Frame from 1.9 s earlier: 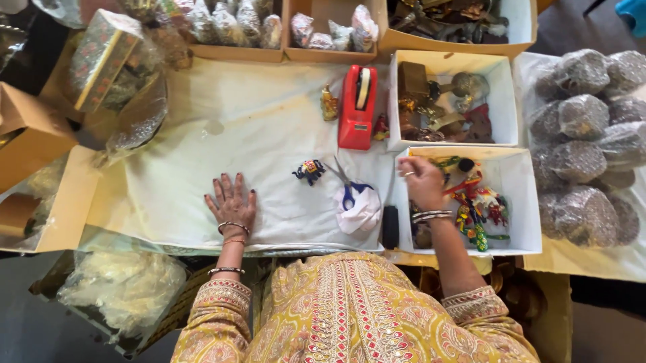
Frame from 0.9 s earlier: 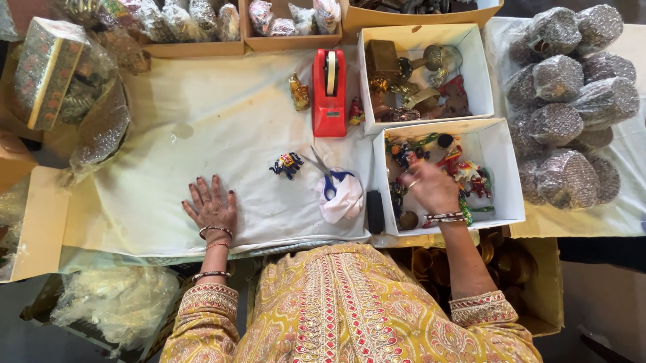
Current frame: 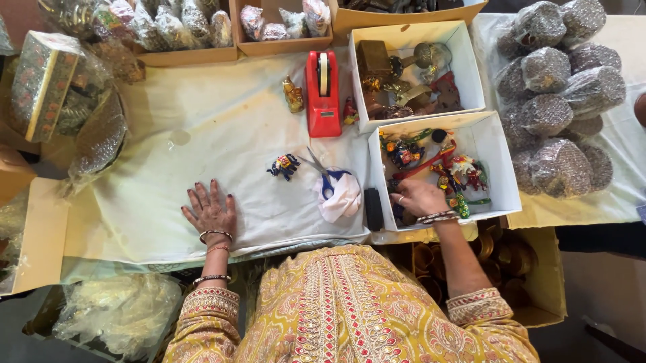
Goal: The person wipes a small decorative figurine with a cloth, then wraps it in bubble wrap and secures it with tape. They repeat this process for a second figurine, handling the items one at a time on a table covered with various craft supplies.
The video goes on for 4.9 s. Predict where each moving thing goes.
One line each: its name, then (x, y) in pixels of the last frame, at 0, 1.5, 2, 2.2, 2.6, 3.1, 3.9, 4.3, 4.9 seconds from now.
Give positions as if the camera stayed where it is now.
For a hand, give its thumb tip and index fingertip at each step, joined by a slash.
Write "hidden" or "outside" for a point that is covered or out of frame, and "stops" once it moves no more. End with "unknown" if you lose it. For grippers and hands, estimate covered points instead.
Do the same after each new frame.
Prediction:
dark green painted elephant figurine: hidden (399, 191) (399, 196) (405, 190) (422, 147) (410, 157) stops
dark blue painted elephant figurine: (400, 207) (437, 144) stops
left hand: (230, 197)/(213, 180) (231, 199)/(214, 181) (232, 199)/(215, 182) (231, 199)/(215, 182) (232, 200)/(214, 183) (228, 205)/(210, 189) (245, 222)/(229, 202) (220, 268)/(200, 249) (165, 292)/(160, 295)
right hand: (394, 195)/(402, 190) (422, 168)/(427, 165) (404, 203)/(405, 186) (407, 197)/(412, 181) (413, 164)/(416, 158) (311, 236)/(311, 229) (291, 227)/(293, 220) (293, 211)/(302, 205) (316, 201)/(325, 193)

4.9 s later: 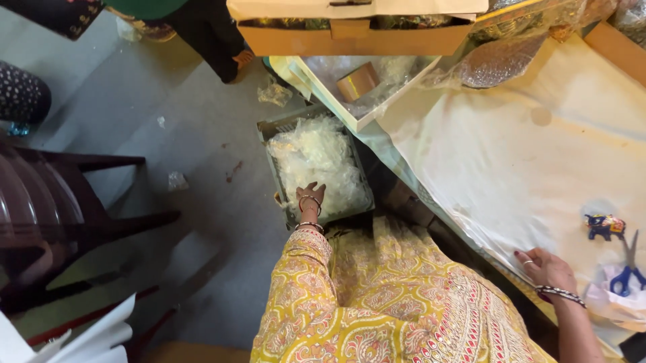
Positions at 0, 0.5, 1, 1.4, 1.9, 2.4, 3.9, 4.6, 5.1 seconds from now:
clear bubble wrap sheet: hidden (340, 183) (345, 168) (407, 208) (445, 216) (424, 217) (484, 213) (445, 178) (444, 188)
left hand: (325, 185)/(317, 182) (348, 191)/(343, 181) (328, 155)/(327, 142) (404, 187)/(409, 165) (423, 237)/(435, 201) (370, 202)/(372, 184) (479, 179)/(476, 180) (469, 217)/(478, 207) (462, 230)/(476, 210)
right hand: (518, 257)/(527, 258) (516, 258)/(522, 260) (502, 231)/(509, 233) (421, 210)/(420, 203) (457, 213)/(454, 209) (487, 230)/(486, 228) (531, 253)/(528, 246) (523, 252)/(515, 248) (462, 219)/(459, 202)

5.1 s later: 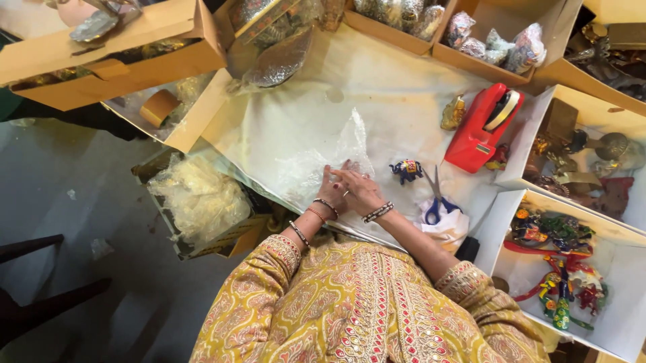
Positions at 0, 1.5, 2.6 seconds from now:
clear bubble wrap sheet: (323, 166) (301, 154) (337, 146)
left hand: (358, 198)/(364, 176) (316, 135)/(305, 112) (337, 214)/(346, 176)
right hand: (341, 188)/(334, 173) (346, 169)/(340, 171) (328, 176)/(322, 158)

